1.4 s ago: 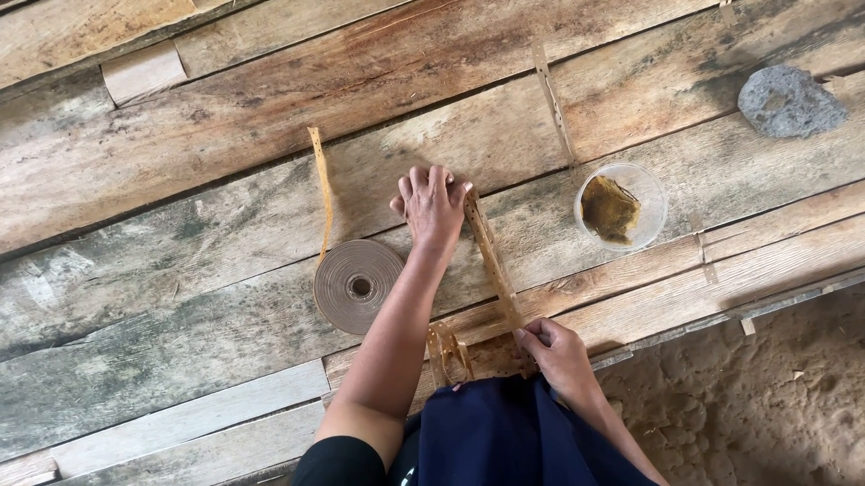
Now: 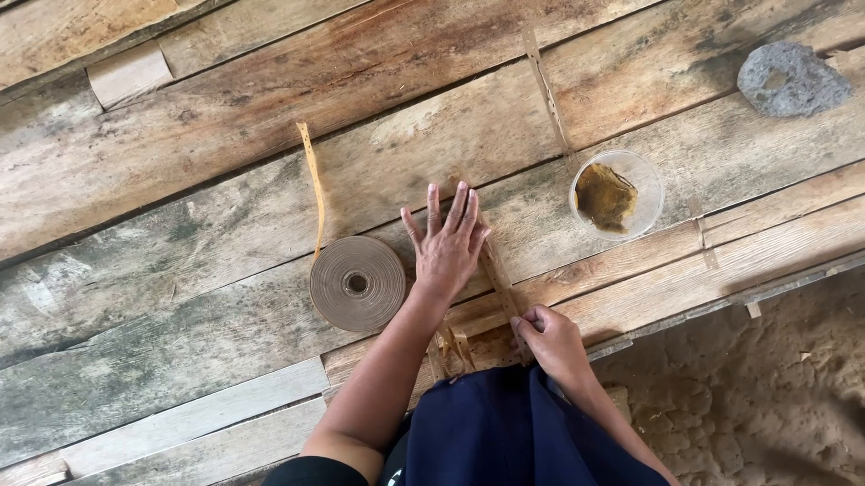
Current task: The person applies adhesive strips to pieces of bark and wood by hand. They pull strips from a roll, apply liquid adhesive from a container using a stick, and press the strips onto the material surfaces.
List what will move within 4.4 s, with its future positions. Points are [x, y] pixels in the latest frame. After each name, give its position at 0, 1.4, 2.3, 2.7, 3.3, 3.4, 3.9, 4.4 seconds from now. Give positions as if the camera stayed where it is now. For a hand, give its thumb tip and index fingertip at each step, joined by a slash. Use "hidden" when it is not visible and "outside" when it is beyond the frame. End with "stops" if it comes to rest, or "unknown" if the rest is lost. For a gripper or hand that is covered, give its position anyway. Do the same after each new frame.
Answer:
long perforated brown tape strip: [453, 351] [453, 349] [469, 354] [465, 354] [466, 351] [467, 350] [562, 302] [537, 301]
short perforated brown tape strip: [493, 267] [487, 257] [477, 217] [473, 213] [472, 212] [472, 211] [479, 246] [479, 246]
left hand: [485, 228]/[475, 190] [501, 248]/[473, 192] [510, 279]/[508, 240] [510, 296]/[506, 242] [510, 306]/[506, 244] [516, 304]/[507, 242] [554, 341]/[557, 266] [488, 377]/[499, 347]
right hand: [514, 327]/[516, 328] [511, 326]/[498, 298] [512, 324]/[500, 300] [510, 326]/[523, 313] [508, 325]/[504, 316] [481, 347]/[482, 340] [580, 302]/[580, 277] [653, 270]/[661, 261]

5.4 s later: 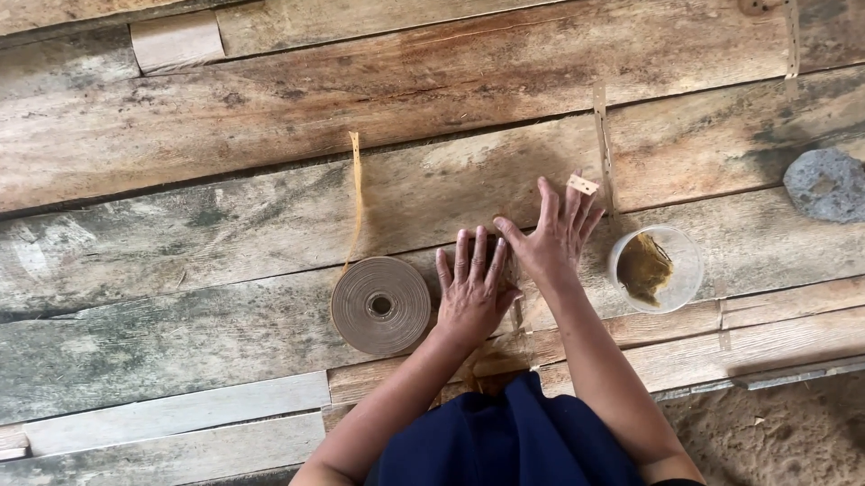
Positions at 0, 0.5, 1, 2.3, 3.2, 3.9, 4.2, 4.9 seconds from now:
long perforated brown tape strip: [520, 346] [532, 340] [524, 350] [542, 383] [551, 384] [575, 415] [549, 400] [517, 371]
left hand: [519, 298]/[503, 243] [502, 271]/[502, 234] [523, 254]/[514, 195] [568, 199]/[567, 154] [572, 242]/[574, 197] [551, 223]/[531, 181] [569, 228]/[566, 184] [568, 218]/[568, 178]
right hand: [500, 226]/[541, 181] [508, 263]/[551, 204] [503, 266]/[552, 207] [581, 359]/[602, 327] [594, 366]/[603, 331] [638, 420]/[653, 380] [571, 376]/[589, 343] [521, 328]/[561, 297]

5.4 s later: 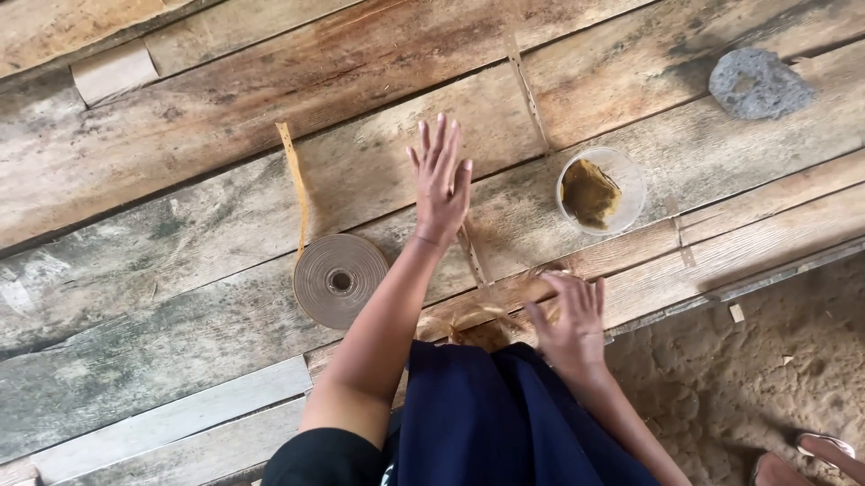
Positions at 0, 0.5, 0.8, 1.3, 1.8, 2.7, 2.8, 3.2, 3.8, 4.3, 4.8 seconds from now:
long perforated brown tape strip: [487, 317] [567, 310] [562, 257] [595, 204] [600, 185] [626, 167] [655, 153] [690, 177] [631, 197] [626, 207] [618, 195]
left hand: [469, 159]/[456, 121] [563, 345]/[566, 350] [502, 287]/[517, 266] [543, 270]/[510, 211] [502, 236]/[510, 203] [581, 233]/[594, 171] [624, 171]/[622, 126] [617, 214]/[630, 228] [611, 235]/[610, 242] [613, 236]/[616, 236] [589, 252]/[585, 222]
right hand: [521, 306]/[543, 277] [616, 323]/[615, 309] [660, 256]/[655, 236] [713, 174]/[700, 130] [758, 140]/[761, 90] [766, 141]/[784, 95] [774, 141]/[801, 97] [831, 125]/outside [692, 164]/[674, 113] [654, 151]/[614, 151] [685, 127]/[697, 125]

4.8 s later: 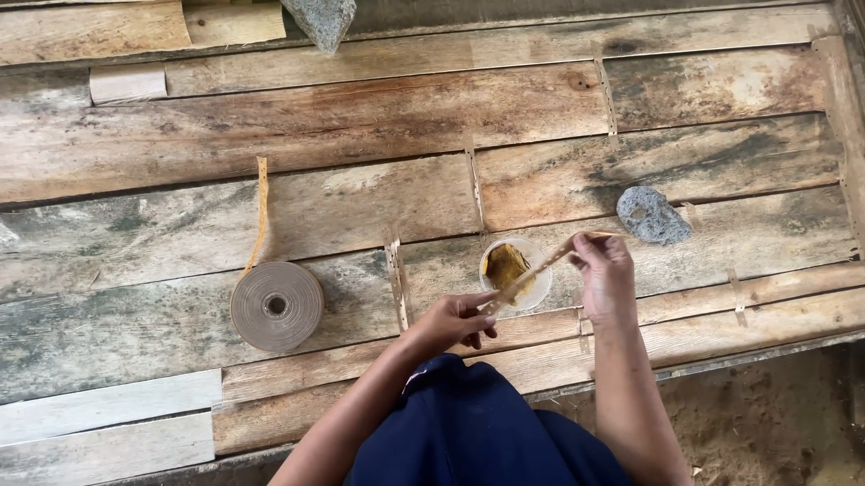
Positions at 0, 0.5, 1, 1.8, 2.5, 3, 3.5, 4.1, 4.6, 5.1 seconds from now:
long perforated brown tape strip: [524, 279] [530, 260] [536, 246] [375, 349] [432, 162] [444, 219] [427, 170] [389, 79] [419, 152] [420, 150]
left hand: [492, 321]/[498, 297] [485, 302]/[483, 323] [492, 295]/[490, 312] [355, 377]/[366, 415] [388, 251]/[400, 189] [419, 316]/[429, 303] unknown
right hand: [579, 238]/[588, 239] [652, 191]/[678, 197] [519, 311]/[492, 275] [510, 311]/[494, 268] [495, 45]/[500, 22] [451, 81]/[451, 80] [402, 48]/[410, 60] [385, 80]/[384, 85] [389, 88]/[391, 97] [390, 92]/[389, 103]

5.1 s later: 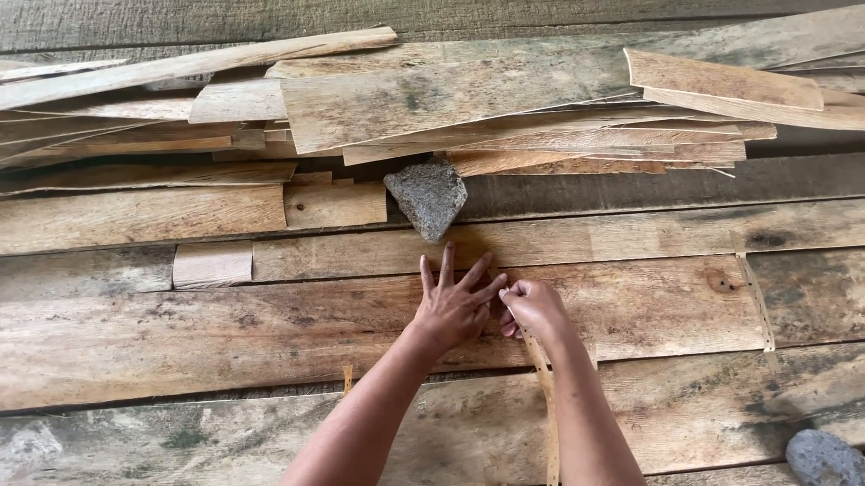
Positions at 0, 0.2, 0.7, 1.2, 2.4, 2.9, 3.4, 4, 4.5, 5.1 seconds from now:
long perforated brown tape strip: [546, 378] [550, 379] [546, 380] [543, 395] [541, 411] outside outside outside outside outside
left hand: [484, 307]/[506, 278] [490, 311]/[506, 285] [491, 307]/[507, 283] [488, 289]/[502, 279] [489, 263]/[484, 255] outside/[592, 430] outside outside outside outside
right hand: [507, 297]/[503, 306] [508, 297]/[507, 306] [512, 303]/[513, 314] [504, 285]/[526, 274] [511, 306]/[529, 280] [606, 444]/[608, 430] outside outside outside outside

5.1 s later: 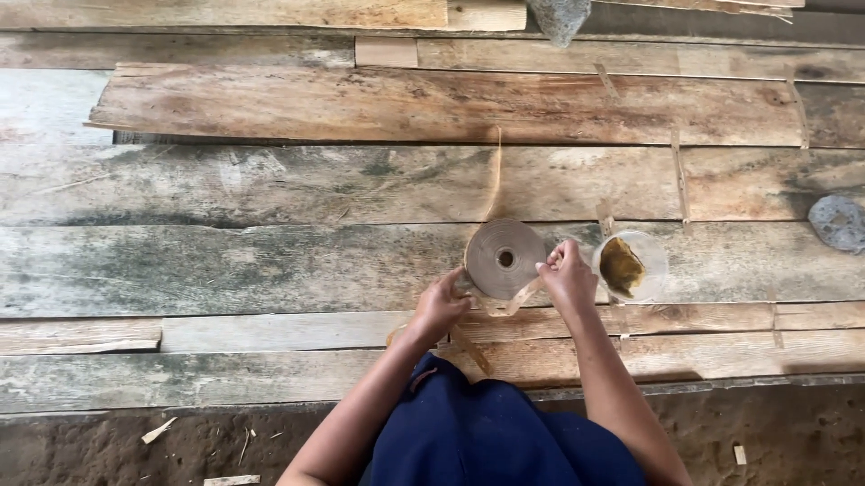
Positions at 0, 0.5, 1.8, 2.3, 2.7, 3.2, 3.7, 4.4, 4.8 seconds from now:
roll of brown paper tape: [504, 259] [369, 243] [384, 244] stops
clear plastic tub with yellow sponge: [630, 266] [630, 266] [569, 269] stops
long perforated brown tape strip: [493, 309] [406, 266] [545, 313] [569, 268] [586, 264] [587, 258] [579, 260] [540, 279] [514, 293]
left hand: [474, 305]/[462, 269] [357, 282]/[323, 244] [549, 314]/[531, 278] [532, 290]/[526, 280] [528, 298]/[532, 292] [532, 289]/[538, 312] [536, 282]/[538, 308] [535, 285]/[537, 307] [513, 292]/[523, 335]
right hand: [534, 265]/[550, 260] [466, 248]/[474, 237] [596, 273]/[610, 258] [707, 196]/[702, 195] [747, 193]/[739, 193] [706, 196]/[700, 196] [712, 203]/[723, 194] [528, 311]/[534, 269] [532, 304]/[537, 262]

